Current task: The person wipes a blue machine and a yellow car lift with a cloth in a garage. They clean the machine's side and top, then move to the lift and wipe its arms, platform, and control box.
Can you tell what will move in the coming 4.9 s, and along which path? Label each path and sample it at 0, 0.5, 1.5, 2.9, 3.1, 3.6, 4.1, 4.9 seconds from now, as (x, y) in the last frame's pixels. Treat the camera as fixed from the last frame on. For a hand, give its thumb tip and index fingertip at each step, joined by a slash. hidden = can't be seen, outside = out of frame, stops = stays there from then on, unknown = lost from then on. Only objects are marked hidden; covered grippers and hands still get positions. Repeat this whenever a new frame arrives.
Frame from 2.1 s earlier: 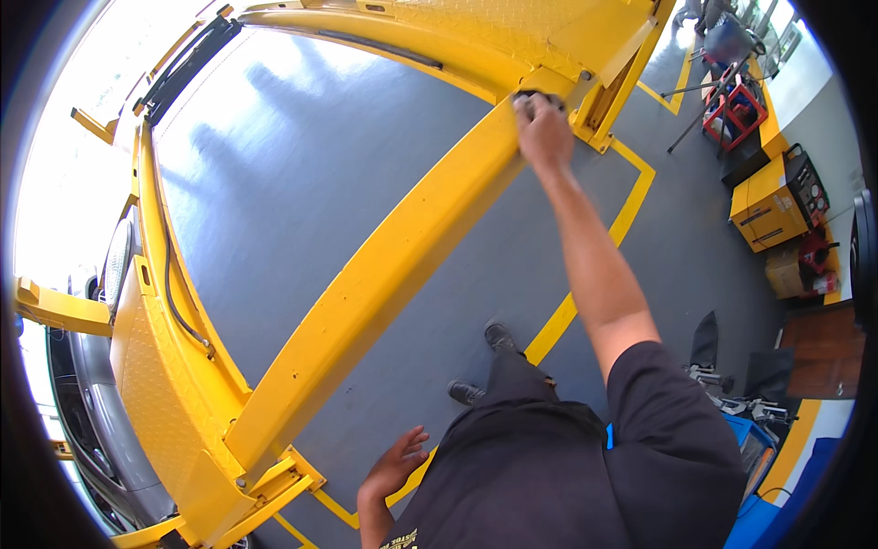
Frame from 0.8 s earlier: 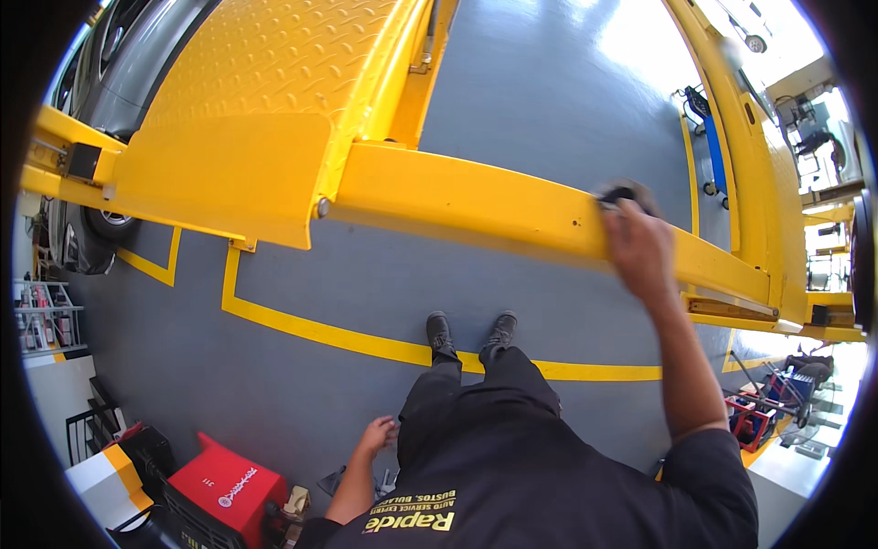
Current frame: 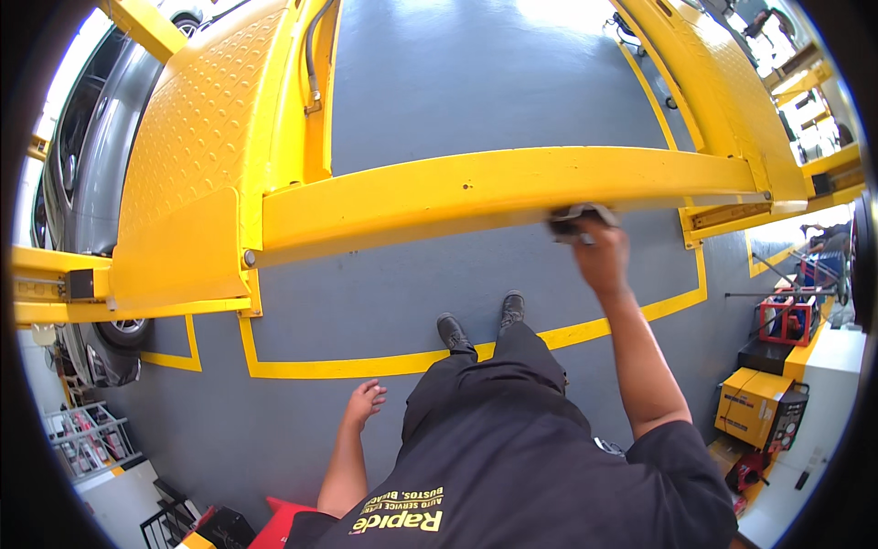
gray and black cloth: (579, 221) (379, 207) (563, 194) (735, 180) (742, 185) (519, 198) (317, 372) (237, 415)
left hand: (377, 388)/(377, 382) (383, 385)/(381, 379) (392, 401)/(393, 396) (448, 355)/(442, 346) (471, 386)/(466, 377) (439, 447)/(438, 443) (342, 495)/(339, 479) outside
right hand: (572, 232)/(567, 219) (376, 247)/(377, 234) (553, 190)/(559, 177) (735, 192)/(737, 181) (726, 199)/(731, 190) (477, 213)/(503, 166) (327, 369)/(311, 363) (234, 418)/(235, 412)

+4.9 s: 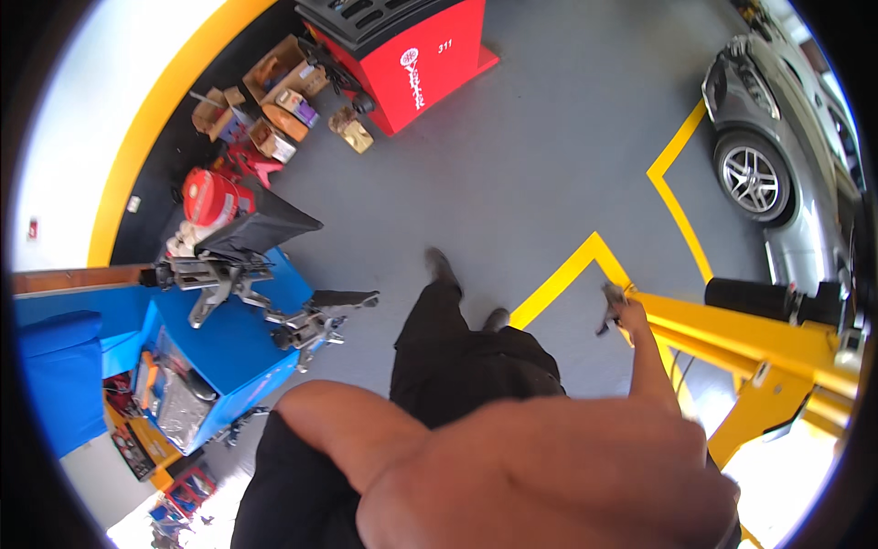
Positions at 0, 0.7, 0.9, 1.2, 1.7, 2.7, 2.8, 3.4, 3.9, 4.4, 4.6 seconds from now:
gray and black cloth: (610, 306) (467, 87) (418, 67) (378, 58) (264, 138) (110, 196) (101, 200) (43, 280) hidden hidden hidden
left hand: (704, 445)/(680, 483) (373, 202)/(378, 207) (325, 140)/(335, 149) (337, 155)/(339, 169) (330, 221)/(332, 233) (153, 214)/(155, 220) (156, 219)/(159, 226) (174, 248)/(177, 256) (163, 258)/(169, 266) (161, 253)/(165, 264) (168, 255)/(175, 263)
right hand: (613, 303)/(613, 304) (465, 57)/(459, 66) (408, 43)/(405, 52) (365, 46)/(365, 58) (247, 120)/(253, 133) (97, 182)/(100, 205) (92, 197)/(94, 216) (43, 274)/(37, 275) unknown

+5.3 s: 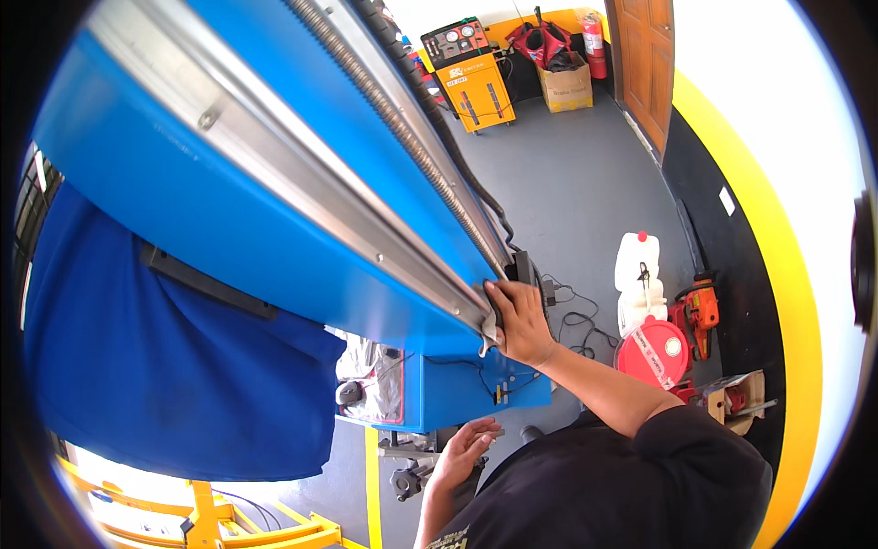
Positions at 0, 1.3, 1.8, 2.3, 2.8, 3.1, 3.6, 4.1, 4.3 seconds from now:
gray and black cloth: (490, 324) (514, 271) (524, 319) (549, 366) (557, 366) (537, 460) outside (370, 548) (357, 543)
left hand: (488, 435)/(490, 421) (539, 461)/(536, 452) (523, 523)/(522, 520) (542, 521)/(537, 516) (552, 524)/(554, 527) (538, 532)/(538, 528) outside outside outside
right hand: (489, 326)/(489, 283) (519, 266)/(530, 258) (529, 320)/(537, 307) (542, 335)/(529, 342) (543, 352)/(539, 361) (527, 466)/(532, 462) outside (361, 547)/outside (346, 538)/(352, 541)

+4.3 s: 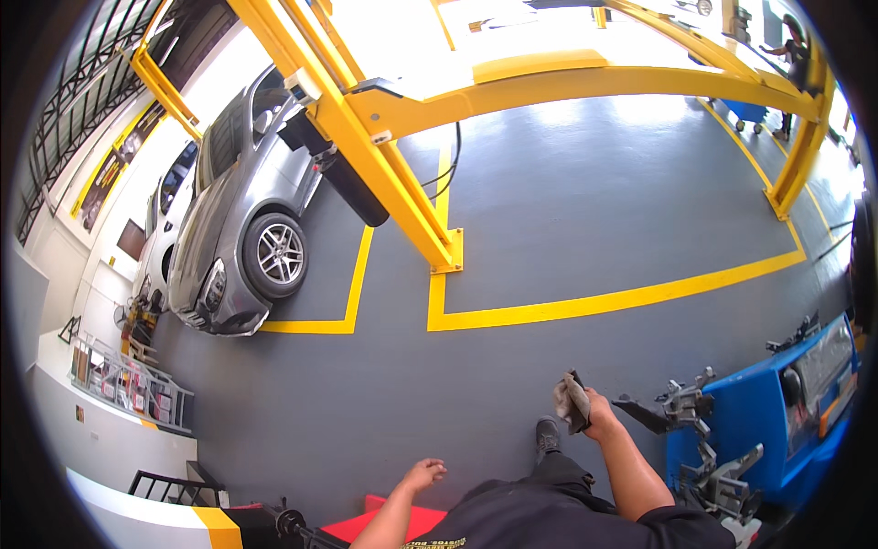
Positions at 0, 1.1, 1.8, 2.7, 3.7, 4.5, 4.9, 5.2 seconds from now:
gray and black cloth: (572, 402) (440, 154) (473, 134) (385, 141) (263, 111) (311, 107) (301, 110) (297, 115)
left hand: (442, 467)/(444, 464) (364, 364)/(368, 367) (363, 254)/(368, 258) (381, 175)/(389, 176) (275, 108)/(264, 102) (306, 114)/(317, 101) (290, 125)/(305, 111) (288, 113)/(298, 107)
right hand: (576, 386)/(566, 388) (444, 153)/(447, 159) (473, 130)/(479, 136) (386, 149)/(386, 146) (313, 189)/(312, 193) (274, 149)/(270, 145) (256, 151)/(261, 140) (254, 127)/(267, 119)

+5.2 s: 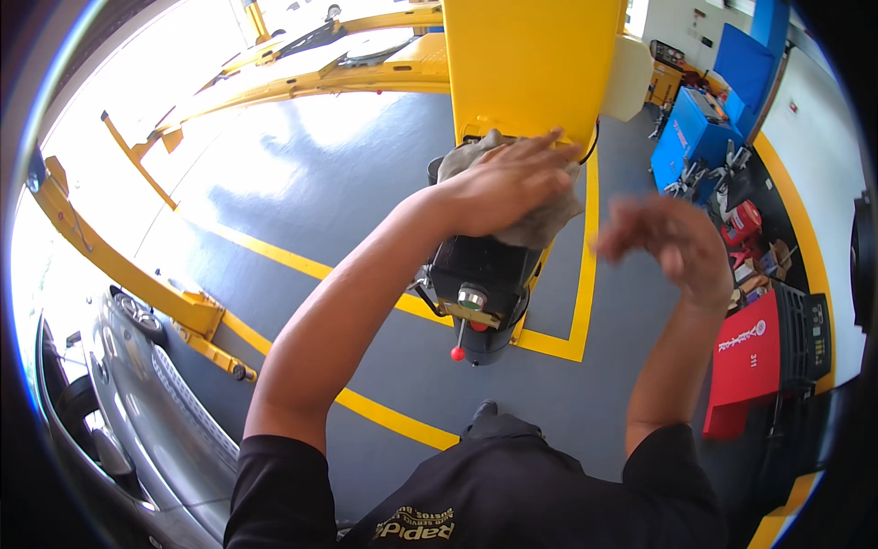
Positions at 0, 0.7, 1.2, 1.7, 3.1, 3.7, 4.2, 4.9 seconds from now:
gray and black cloth: (514, 192) (484, 167) (512, 170) (527, 177) (531, 250) (460, 248) (574, 290) (362, 181)
left hand: (551, 177)/(562, 143) (435, 149)/(445, 136) (464, 165)/(468, 142) (460, 166)/(469, 144) (444, 162)/(456, 155) (451, 162)/(465, 158) (415, 143)/(446, 145) (337, 168)/(370, 150)
right hand: (659, 257)/(603, 209) (449, 179)/(470, 138) (511, 176)/(528, 145) (514, 173)/(543, 148) (516, 281)/(548, 265) (471, 257)/(482, 257) (620, 276)/(610, 264) (469, 188)/(477, 186)

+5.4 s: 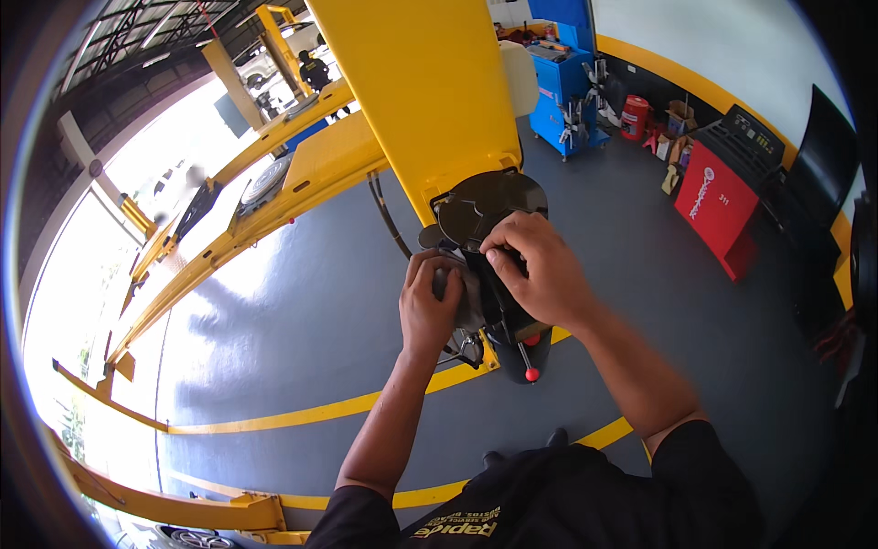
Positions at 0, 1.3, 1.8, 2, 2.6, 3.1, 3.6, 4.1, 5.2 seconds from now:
gray and black cloth: (457, 288) (463, 209) (459, 208) (435, 225) (409, 221) (442, 239) (449, 248) (450, 249) (466, 293)
left hand: (454, 269)/(446, 262) (490, 256)/(439, 212) (461, 236)/(445, 202) (448, 248)/(437, 224) (414, 244)/(422, 229) (423, 238)/(441, 226) (427, 237)/(456, 236) (434, 249)/(474, 253) (468, 308)/(452, 286)
right hand: (496, 249)/(497, 246) (521, 236)/(520, 239) (532, 218)/(530, 218) (536, 216)/(533, 216) (540, 217)/(536, 219) (545, 217)/(541, 219) (538, 213)/(534, 214) (537, 215)/(535, 215) (529, 220)/(531, 218)

